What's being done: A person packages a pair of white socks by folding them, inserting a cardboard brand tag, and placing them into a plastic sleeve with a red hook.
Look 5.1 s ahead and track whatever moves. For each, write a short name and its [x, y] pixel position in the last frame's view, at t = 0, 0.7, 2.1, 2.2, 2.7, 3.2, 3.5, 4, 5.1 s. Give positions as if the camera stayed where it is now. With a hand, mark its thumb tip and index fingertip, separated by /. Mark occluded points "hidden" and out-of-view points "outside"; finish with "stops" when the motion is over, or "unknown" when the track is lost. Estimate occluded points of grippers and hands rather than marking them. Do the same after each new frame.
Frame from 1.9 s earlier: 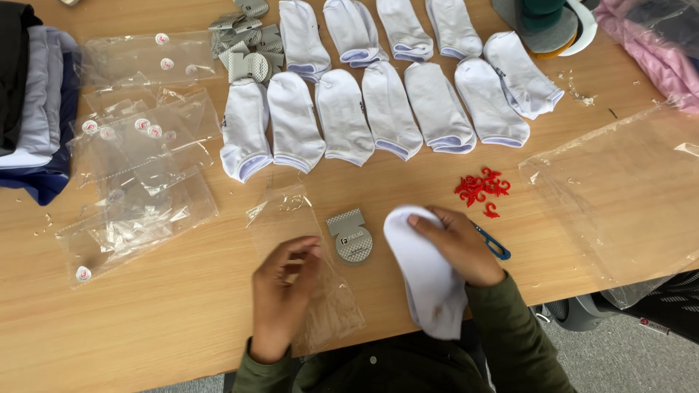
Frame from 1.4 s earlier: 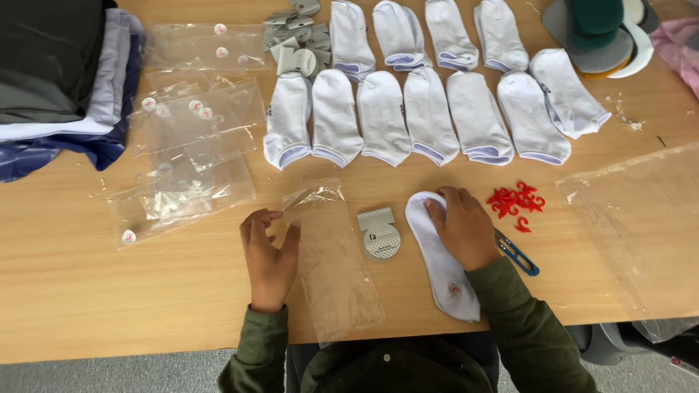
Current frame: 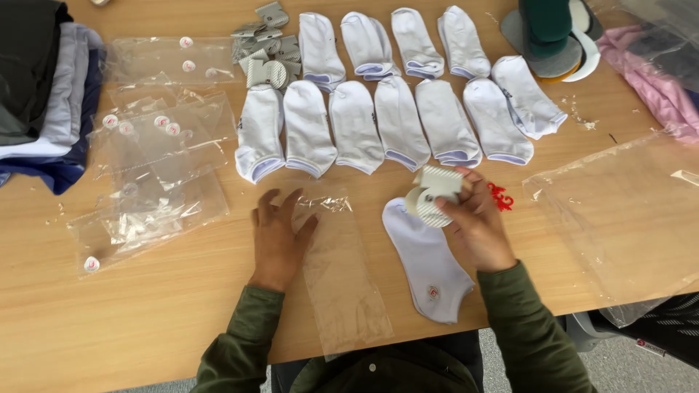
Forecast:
pair of white ankle socks: [427, 261] [425, 263] [403, 219] [399, 218] [388, 214] [387, 218] [391, 219] [391, 219] [397, 213]
grey checkered cardboard brand tag: [436, 195] [428, 207] [427, 177] [429, 173] [436, 169] [409, 180] [415, 185] [412, 193] [397, 185]
left hand: [314, 217]/[298, 192] [406, 224]/[390, 217] [402, 178]/[406, 168] [404, 172]/[404, 167] [399, 172]/[398, 169] [401, 174]/[403, 168] [401, 176]/[403, 169] [397, 173]/[395, 169] [397, 174]/[397, 172]
right hand: [440, 200]/[458, 171] [428, 210]/[435, 181] [437, 177]/[446, 144] [434, 172]/[443, 138] [441, 168]/[451, 133] [410, 187]/[409, 156] [420, 190]/[416, 162] [413, 198]/[409, 170] [419, 185]/[422, 175]

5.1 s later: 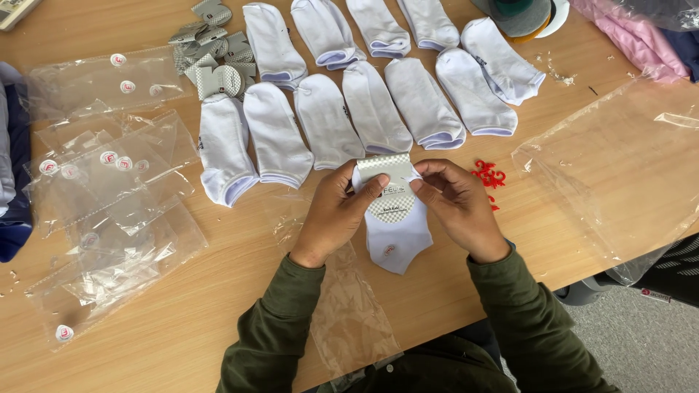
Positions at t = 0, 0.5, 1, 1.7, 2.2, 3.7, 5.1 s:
pair of white ankle socks: [394, 221] [401, 226] [405, 228] [401, 229] [403, 224] [405, 311] [484, 316]
grey checkered cardboard brand tag: [388, 188] [395, 194] [398, 197] [400, 203] [391, 195] [392, 278] [495, 241]
clear plastic sleeve: [336, 289] [336, 289] [336, 289] [336, 289] [336, 289] [352, 331] [298, 353]
left hand: [386, 178]/[386, 174] [393, 185]/[395, 154] [399, 195]/[399, 160] [403, 198]/[399, 178] [399, 186]/[395, 168] [344, 274]/[352, 262] [346, 332]/[352, 319]
right hand: [411, 183]/[412, 171] [415, 190]/[419, 174] [414, 171]/[415, 176] [404, 187]/[403, 170] [392, 190]/[402, 202] [392, 276]/[384, 274] [489, 264]/[472, 260]

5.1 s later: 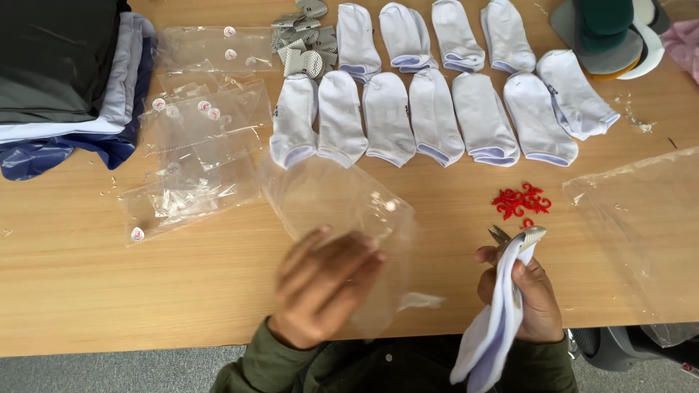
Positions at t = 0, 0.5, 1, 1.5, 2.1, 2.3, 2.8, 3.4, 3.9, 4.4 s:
pair of white ankle socks: [498, 314] [436, 353] [428, 346] [408, 342] [466, 387] [430, 379] [425, 328] [425, 347] [439, 348] [422, 353]
grey checkered cardboard brand tag: [526, 247] [426, 315] [434, 322] [410, 321] [485, 350] [416, 345] [419, 288] [404, 314] [421, 317] [402, 325]
clear plastic sleeve: [344, 235] [353, 222] [331, 252] [333, 254] [341, 241] [349, 235] [340, 222] [349, 230] [353, 234] [358, 233]
left hand: [372, 267]/[380, 258] [395, 305]/[397, 285] [408, 303]/[377, 279] [387, 349]/[369, 307] [358, 292]/[359, 285] [366, 283]/[371, 276] [360, 269]/[360, 272] [390, 294]/[377, 282] [362, 306]/[376, 285] [390, 296]/[381, 284]
right hand: [515, 266]/[499, 261] [425, 315]/[403, 308] [433, 319]/[419, 307] [409, 319]/[395, 309] [481, 352]/[464, 349] [416, 343]/[410, 345] [420, 283]/[415, 289] [404, 313]/[396, 306] [420, 316]/[416, 316] [400, 321]/[387, 286]

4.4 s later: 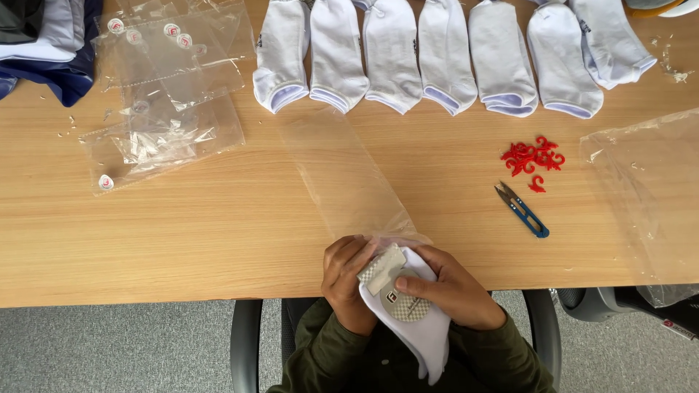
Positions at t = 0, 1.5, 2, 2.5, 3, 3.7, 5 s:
pair of white ankle socks: [415, 312] [404, 284] [401, 280] [396, 263] [397, 263] [400, 251] [393, 227]
grey checkered cardboard brand tag: [395, 284] [398, 251] [395, 234] [385, 224] [383, 215] [374, 204] [372, 182]
clear plastic sleeve: [352, 186] [383, 193] [381, 176] [369, 172] [369, 171] [359, 184] [367, 179]
left hand: [384, 255]/[375, 242] [375, 258]/[352, 230] [391, 246]/[391, 239] [383, 240]/[382, 225] [384, 237]/[379, 227] [384, 236]/[380, 222] [401, 254]/[408, 243]
right hand: [393, 280]/[381, 244] [401, 246]/[399, 233] [404, 247]/[409, 213] [405, 253]/[408, 245] [406, 256]/[400, 244] [415, 255]/[407, 241] [413, 224]/[430, 235]

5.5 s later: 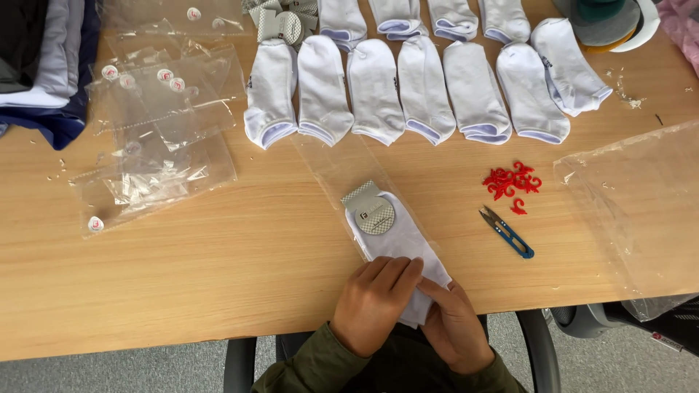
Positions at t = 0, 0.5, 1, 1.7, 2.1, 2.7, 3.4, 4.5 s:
pair of white ankle socks: [401, 253] [403, 234] [393, 252] [390, 258] [384, 259] [373, 253] [372, 264] [331, 278]
grey checkered cardboard brand tag: [370, 209] [368, 204] [358, 222] [358, 226] [357, 220] [343, 211] [368, 212] [373, 245]
clear plastic sleeve: [371, 213] [374, 210] [363, 230] [369, 232] [372, 237] [359, 234] [371, 239] [349, 260]
left hand: [410, 274]/[419, 263] [426, 285]/[438, 277] [328, 262]/[314, 247] [368, 265]/[348, 237] [362, 260]/[352, 236] [385, 305]/[347, 245] [361, 285]/[344, 262] [301, 290]/[300, 284]
right hand: [418, 275]/[411, 259] [417, 247]/[412, 243] [417, 254]/[416, 246] [400, 264]/[399, 252] [391, 255]/[399, 262] [408, 243]/[419, 261] [391, 289]/[407, 290] [427, 219]/[433, 210]

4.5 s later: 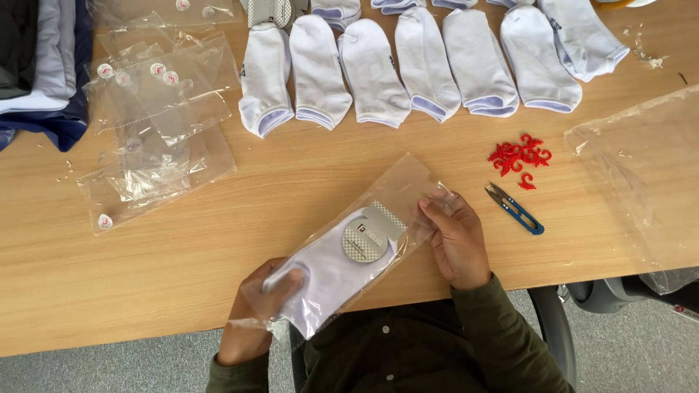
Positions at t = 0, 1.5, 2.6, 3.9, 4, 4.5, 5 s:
pair of white ankle socks: [330, 267] [344, 224] [363, 257] [349, 228] [347, 223] [348, 216] [353, 217]
grey checkered cardboard brand tag: [371, 233] [386, 248] [319, 301] [282, 231] [283, 223] [284, 217] [283, 216]
clear plastic sleeve: [347, 249] [350, 232] [371, 239] [361, 226] [362, 221] [363, 214] [365, 215]
left hand: [301, 280]/[301, 275] [309, 259]/[326, 252] [351, 185]/[351, 184] [347, 232]/[354, 211] [347, 225]/[355, 207] [345, 225]/[355, 209] [348, 240]/[365, 235]
right hand: [425, 203]/[431, 193] [420, 213]/[410, 161] [416, 282]/[361, 204] [427, 235]/[404, 222] [418, 236]/[399, 237] [404, 231]/[388, 224] [417, 229]/[398, 213]

